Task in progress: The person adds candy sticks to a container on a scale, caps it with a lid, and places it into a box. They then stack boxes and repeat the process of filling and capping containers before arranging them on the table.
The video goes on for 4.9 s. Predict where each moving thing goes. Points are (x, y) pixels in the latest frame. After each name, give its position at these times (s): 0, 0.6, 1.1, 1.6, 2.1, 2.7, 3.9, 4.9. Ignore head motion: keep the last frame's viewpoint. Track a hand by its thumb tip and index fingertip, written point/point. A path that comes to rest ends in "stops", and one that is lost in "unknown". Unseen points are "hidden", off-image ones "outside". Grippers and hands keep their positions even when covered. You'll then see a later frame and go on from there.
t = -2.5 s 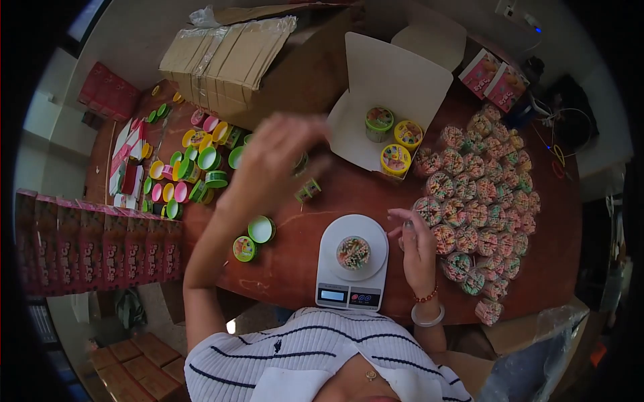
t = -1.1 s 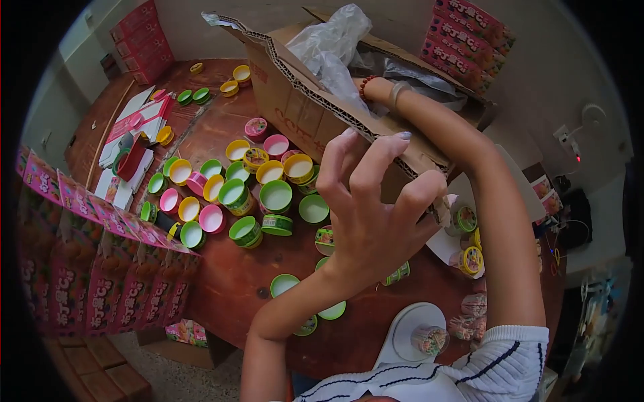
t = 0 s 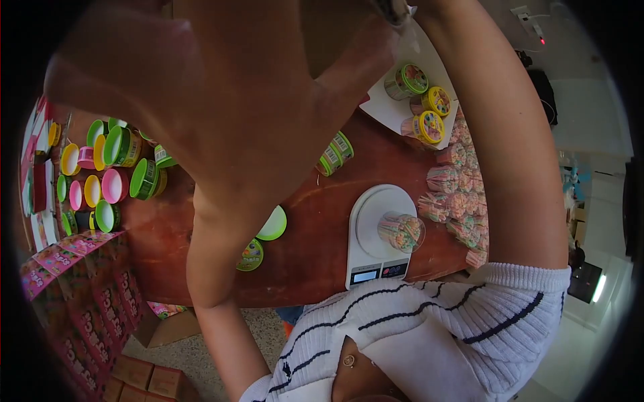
green lid: (271, 223) (271, 223) (353, 231) (393, 234) hidden hidden hidden hidden
bunch of candy sticks: hidden hidden hidden (476, 262) (453, 260) (444, 253) (439, 246) (442, 250)
left hand: (323, 16)/outside (284, 74)/outside unknown

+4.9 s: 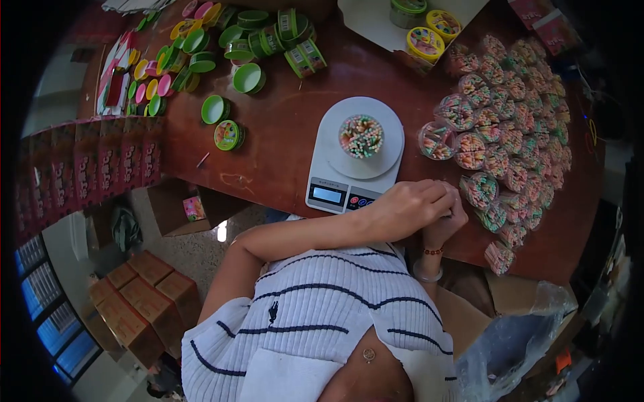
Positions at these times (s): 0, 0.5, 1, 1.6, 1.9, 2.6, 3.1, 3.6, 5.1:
left hand: (437, 211)/(449, 197) (438, 204)/(448, 186) (432, 218)/(448, 202) (423, 208)/(435, 202) (330, 135)/(334, 122) (345, 134)/(349, 122) (348, 133)/(354, 122) (349, 139)/(362, 124) (352, 128)/(356, 115)
right hand: (431, 188)/(436, 184) (427, 185)/(439, 176) (421, 188)/(464, 166) (419, 186)/(444, 166) (414, 184)/(437, 164) (414, 183)/(430, 166) (415, 183)/(428, 168) (415, 183)/(428, 167) (408, 199)/(429, 177)

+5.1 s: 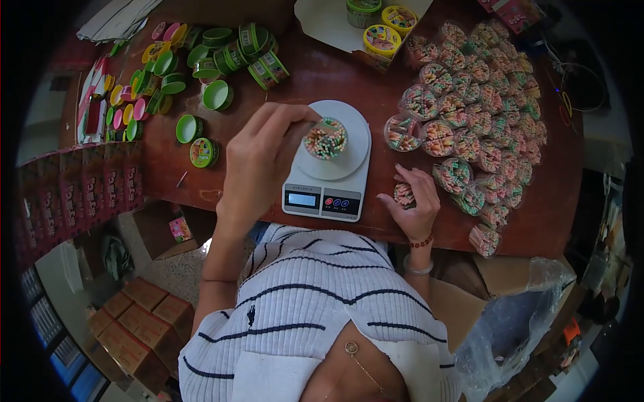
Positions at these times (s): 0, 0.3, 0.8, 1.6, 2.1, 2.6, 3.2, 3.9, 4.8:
clear cup of mixed candy sticks: (326, 139) (326, 139) (326, 139) (326, 139) (326, 139) (334, 160) (336, 159) (361, 148) (338, 16)
green lid: (217, 94) (217, 94) (217, 94) (214, 92) (217, 115) (293, 142) (308, 148) (340, 132) (338, 11)
left hand: (311, 130)/(313, 118) (310, 124)/(312, 110) (346, 169)/(349, 101) (227, 98)/(200, 84) (229, 129)/(205, 90) (300, 176)/(302, 109) (323, 160)/(318, 114) (360, 151)/(355, 111) (354, 23)/outside
right hand: (382, 194)/(399, 169) (382, 198)/(406, 169) (309, 167)/(327, 120) (360, 159)/(392, 126) (329, 163)/(370, 112) (308, 182)/(332, 124) (364, 146)/(326, 134) (376, 159)/(376, 120) (475, 243)/(502, 245)

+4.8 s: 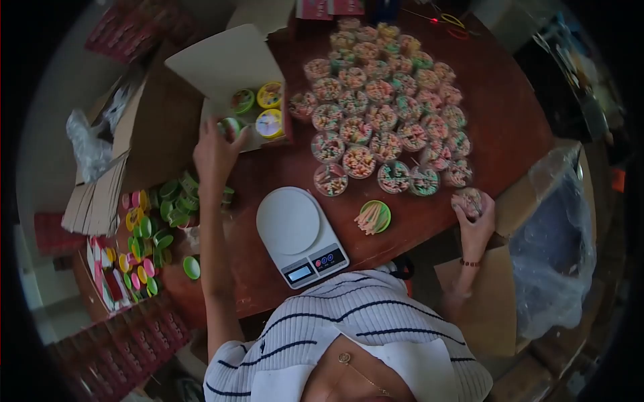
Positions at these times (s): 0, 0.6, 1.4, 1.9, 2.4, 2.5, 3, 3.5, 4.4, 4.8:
clear cup of mixed candy sticks: (230, 131) (245, 133) stops
green lid: (227, 129) (241, 127) stops
clear cup of pink candy sticks: (468, 203) (278, 233) (279, 233) (279, 233) (279, 233) (279, 233) (279, 233) (279, 236) (291, 239) (291, 242)
small bundle of candy sticks: hidden hidden hidden hidden hidden hidden hidden (258, 242) (273, 252) (277, 253)
left hand: (242, 130)/(219, 121) (218, 180)/(201, 156) (278, 262)/(274, 245) (365, 222)/(359, 205) (361, 217)/(359, 206) (362, 217)/(360, 206) (353, 227)/(360, 209) (243, 251)/(238, 241) (257, 263)/(270, 247) (265, 252)/(276, 238)
right hand: (456, 209)/(482, 190) (294, 252)/(288, 211) (380, 231)/(359, 215) (383, 220)/(373, 208) (382, 221)/(378, 214) (382, 221)/(378, 214) (380, 227)/(378, 216) (289, 256)/(280, 207) (295, 255)/(278, 226) (297, 254)/(279, 226)

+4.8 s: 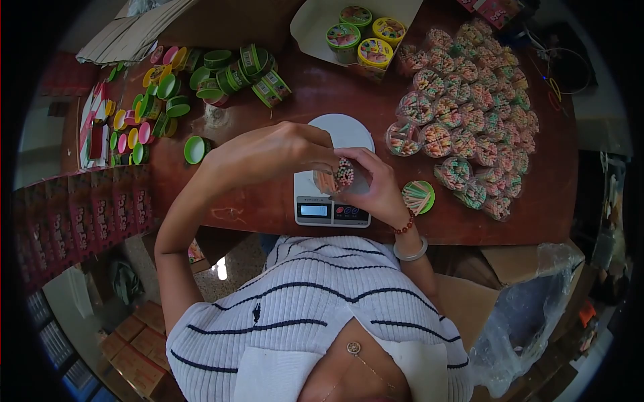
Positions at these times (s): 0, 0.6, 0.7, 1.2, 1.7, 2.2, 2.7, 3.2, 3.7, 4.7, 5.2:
clear cup of pink candy sticks: (336, 175) (341, 172) (340, 172) (336, 172) (336, 171) (334, 173) (334, 174) (334, 174) (334, 174) (322, 169) (324, 167)
left hand: (312, 171)/(334, 162) (311, 192)/(336, 181) (312, 196)/(336, 185) (305, 195)/(323, 178) (318, 198)/(344, 181) (319, 204)/(337, 181) (317, 161)/(330, 142) (293, 166)/(301, 150) (284, 156)/(282, 148) (292, 165)/(279, 119) (199, 137)/(176, 123)
right hand: (337, 191)/(337, 152) (337, 192)/(337, 152) (338, 192)/(337, 152) (340, 193)/(338, 152) (336, 192)/(341, 153) (345, 202)/(359, 148) (367, 185)/(359, 164) (442, 182)/(442, 174) (433, 203)/(436, 194) (309, 184)/(324, 147) (349, 180)/(377, 136)

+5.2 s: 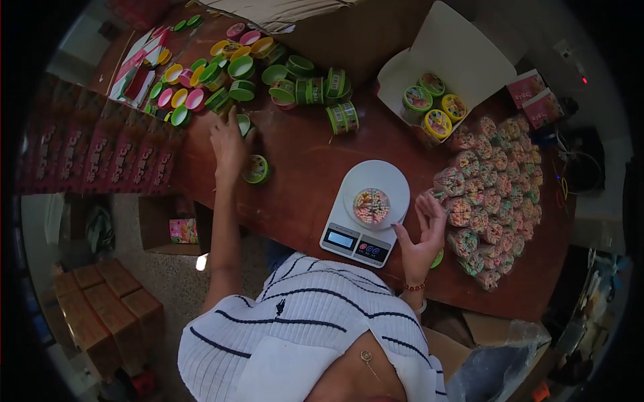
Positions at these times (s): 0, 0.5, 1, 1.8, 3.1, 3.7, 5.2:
clear cup of pink candy sticks: (371, 206) (371, 206) (371, 206) (397, 205) (430, 210) (416, 72) (437, 85)
pink lid: (285, 104) (288, 90) (290, 101) (392, 190) (429, 204) (419, 68) (440, 79)
green lid: (283, 94) (296, 80) (308, 93) (308, 93) (308, 93) (308, 93) hidden
left hand: (255, 130)/(239, 107) (297, 100)/(277, 78) (300, 108)/(286, 84) (392, 166)/(408, 153) (435, 209)/(461, 178) (414, 82)/(431, 60) (334, 131)/(350, 111)
right hand: (390, 224)/(425, 196) (401, 227)/(430, 204) (388, 230)/(413, 205) (373, 216)/(407, 185) (446, 198)/(427, 179) (464, 190)/(453, 171) (463, 267)/(489, 274)

